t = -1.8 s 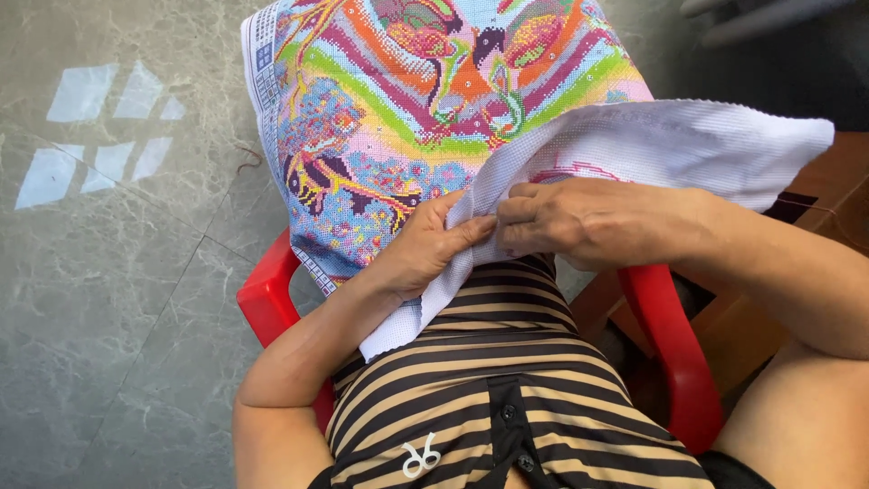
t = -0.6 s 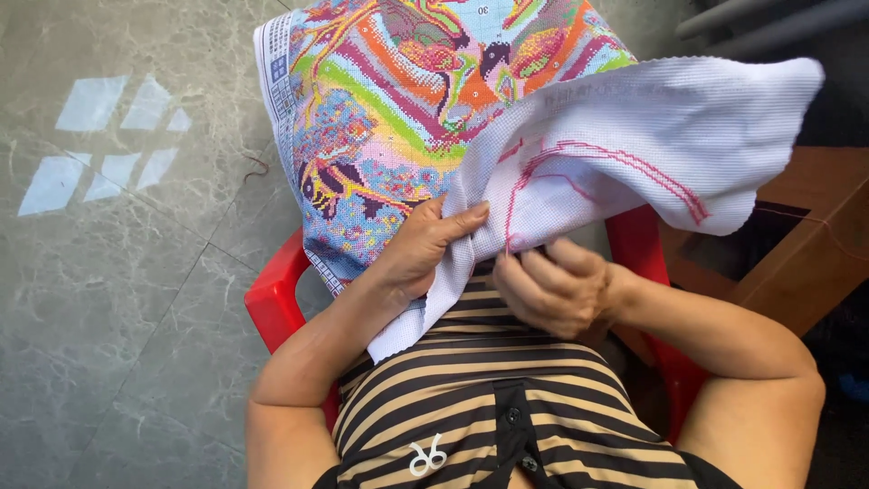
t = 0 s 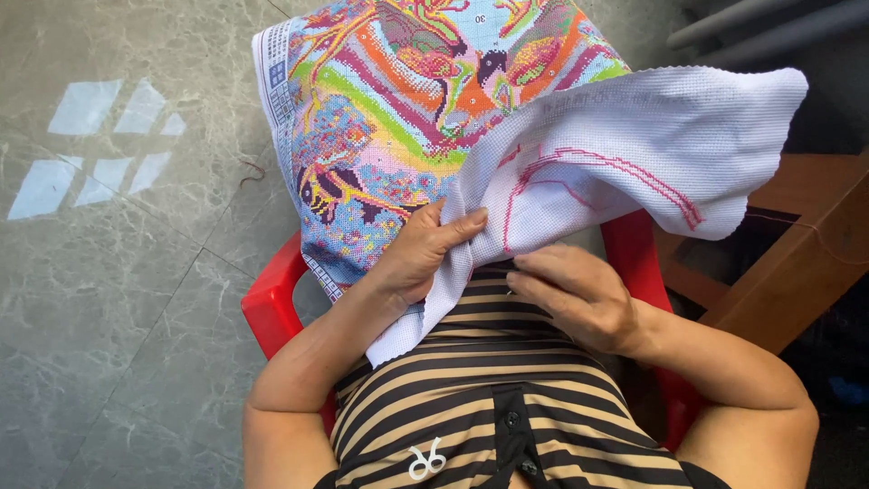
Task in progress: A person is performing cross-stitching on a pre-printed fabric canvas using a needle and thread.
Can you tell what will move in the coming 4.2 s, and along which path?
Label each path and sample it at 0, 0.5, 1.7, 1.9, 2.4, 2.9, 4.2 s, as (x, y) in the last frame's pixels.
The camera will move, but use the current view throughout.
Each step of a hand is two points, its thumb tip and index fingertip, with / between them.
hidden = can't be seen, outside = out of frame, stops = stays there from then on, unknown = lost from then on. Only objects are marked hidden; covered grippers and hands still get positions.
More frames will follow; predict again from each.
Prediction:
colorful printed cross-stitch canvas: (478, 147) (477, 144) (476, 145) (477, 149) (532, 161) (535, 148) (517, 131)
sewing needle: (511, 291) (520, 254) (497, 251) (504, 264) hidden hidden (502, 223)
long pink embroidery thread: (812, 227) (812, 227) (812, 227) (812, 227) (812, 227) (812, 227) (841, 277)
left hand: (483, 212)/(491, 200) (486, 211)/(492, 200) (489, 214)/(496, 200) (493, 221)/(498, 207) (535, 257)/(550, 246) (542, 272)/(552, 255) (500, 233)/(498, 224)
right hand: (524, 288)/(509, 281) (529, 248)/(521, 249) (508, 249)/(497, 251) (521, 254)/(514, 258) (558, 285)/(557, 256) (590, 277)/(577, 264) outside

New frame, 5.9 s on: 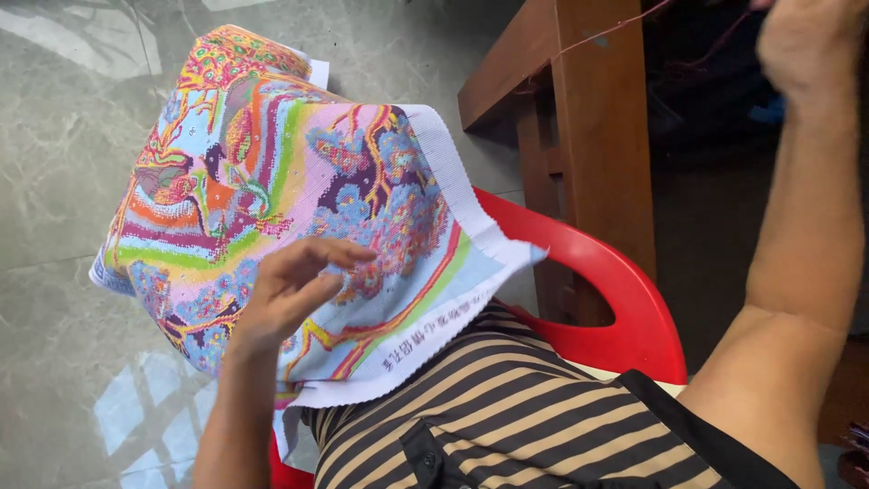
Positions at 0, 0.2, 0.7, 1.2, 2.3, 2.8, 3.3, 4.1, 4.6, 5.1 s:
long pink embroidery thread: hidden (607, 42) hidden hidden (524, 112) (503, 48) (432, 91) (313, 162) hidden hidden
small needle threader: hidden hidden hidden hidden hidden hidden hidden hidden (684, 91) (641, 133)
left hand: (340, 283)/(356, 269) (377, 272)/(387, 249) (413, 233)/(418, 212) (422, 231)/(427, 220) (194, 258)/(218, 272) (170, 220)/(197, 214) (155, 236)/(200, 187) (231, 228)/(295, 202) (247, 246)/(330, 200) (311, 229)/(347, 202)

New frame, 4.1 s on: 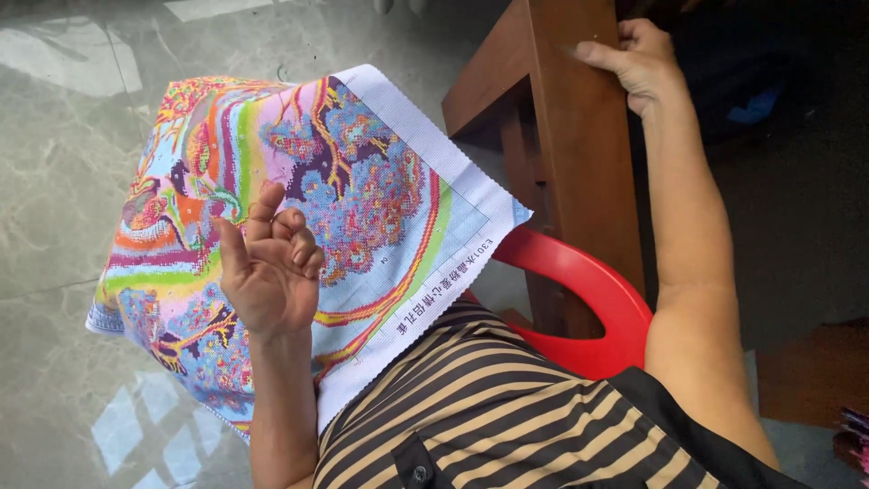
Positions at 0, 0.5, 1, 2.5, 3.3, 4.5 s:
long pink embroidery thread: (292, 149) hidden hidden (285, 172) hidden (240, 213)
small needle threader: hidden (659, 24) (619, 72) hidden hidden (259, 253)
left hand: (219, 223)/(280, 190) (237, 237)/(314, 182) (300, 214)/(332, 184) (317, 212)/(341, 187) (347, 248)/(334, 210) (268, 249)/(272, 252)
right hand: (578, 51)/(603, 32) (668, 32)/(663, 28) (641, 62)/(639, 62) (560, 127)/(561, 147) (345, 214)/(343, 220) (258, 264)/(283, 271)

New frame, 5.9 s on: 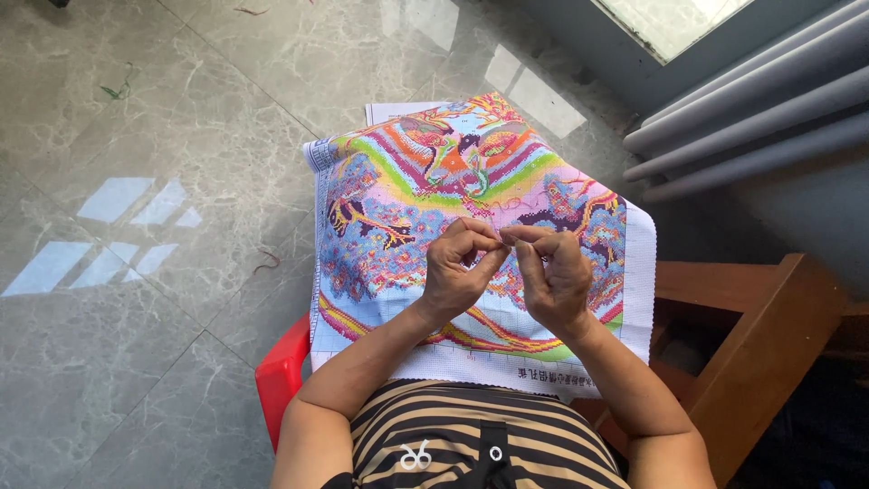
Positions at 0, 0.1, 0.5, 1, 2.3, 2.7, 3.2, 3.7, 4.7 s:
sewing needle: (501, 243) (501, 245) (508, 254) (505, 241) (504, 243) (504, 243) (510, 248) (496, 252) (494, 263)
small needle threader: (509, 240) (509, 242) (515, 241) (513, 237) (512, 242) (512, 243) (518, 246) (506, 242) (502, 258)
left hand: (509, 246)/(506, 250) (508, 247)/(505, 250) (510, 254)/(511, 259) (508, 245)/(505, 242) (505, 243)/(508, 238) (506, 243)/(509, 240) (512, 248)/(516, 250) (492, 250)/(513, 209) (499, 277)/(519, 210)
right hand: (526, 245)/(531, 261) (524, 245)/(530, 261) (524, 236)/(528, 252) (520, 235)/(524, 248) (513, 248)/(517, 256) (515, 247)/(518, 256) (522, 245)/(521, 257) (519, 242)/(523, 256) (506, 256)/(515, 265)

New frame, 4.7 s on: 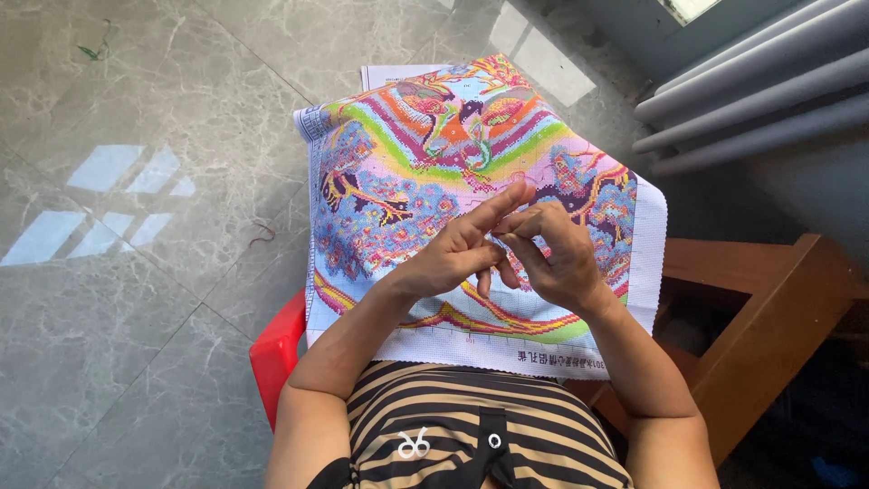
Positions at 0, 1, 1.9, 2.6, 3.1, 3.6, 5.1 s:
long pink embroidery thread: (521, 183) (517, 209) (508, 233) (514, 242) (514, 237) (522, 232) (683, 300)
small needle threader: (502, 235) (518, 252) (522, 244) (525, 251) (524, 236) hidden hidden
left hand: (499, 255)/(522, 184) (516, 261)/(514, 219) (476, 211)/(483, 230) (521, 265)/(522, 256) (514, 251)/(512, 247) (517, 242)/(512, 243) (467, 240)/(456, 239)
right hand: (507, 233)/(516, 243) (520, 242)/(531, 261) (533, 242)/(549, 260) (527, 242)/(536, 261) (531, 234)/(544, 253) (544, 234)/(557, 249) (831, 336)/(834, 353)

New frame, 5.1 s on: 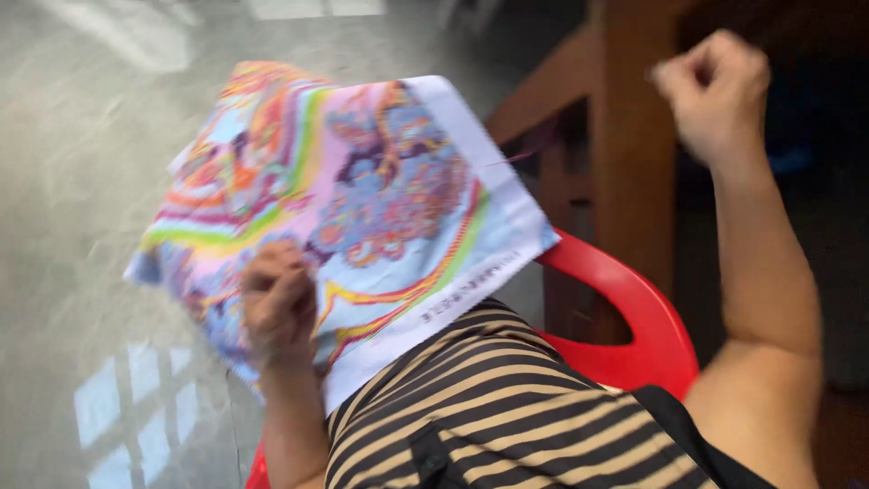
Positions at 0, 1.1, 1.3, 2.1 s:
sewing needle: hidden (314, 205) (301, 210) (334, 210)
long pink embroidery thread: (513, 158) (309, 201) (295, 207) (326, 204)
left hand: (304, 271)/(291, 281) (324, 219)/(323, 223) (309, 221)/(310, 224) (335, 216)/(337, 226)
right hand: (662, 70)/(674, 83) (309, 214)/(290, 196) (299, 214)/(291, 210) (331, 200)/(308, 186)

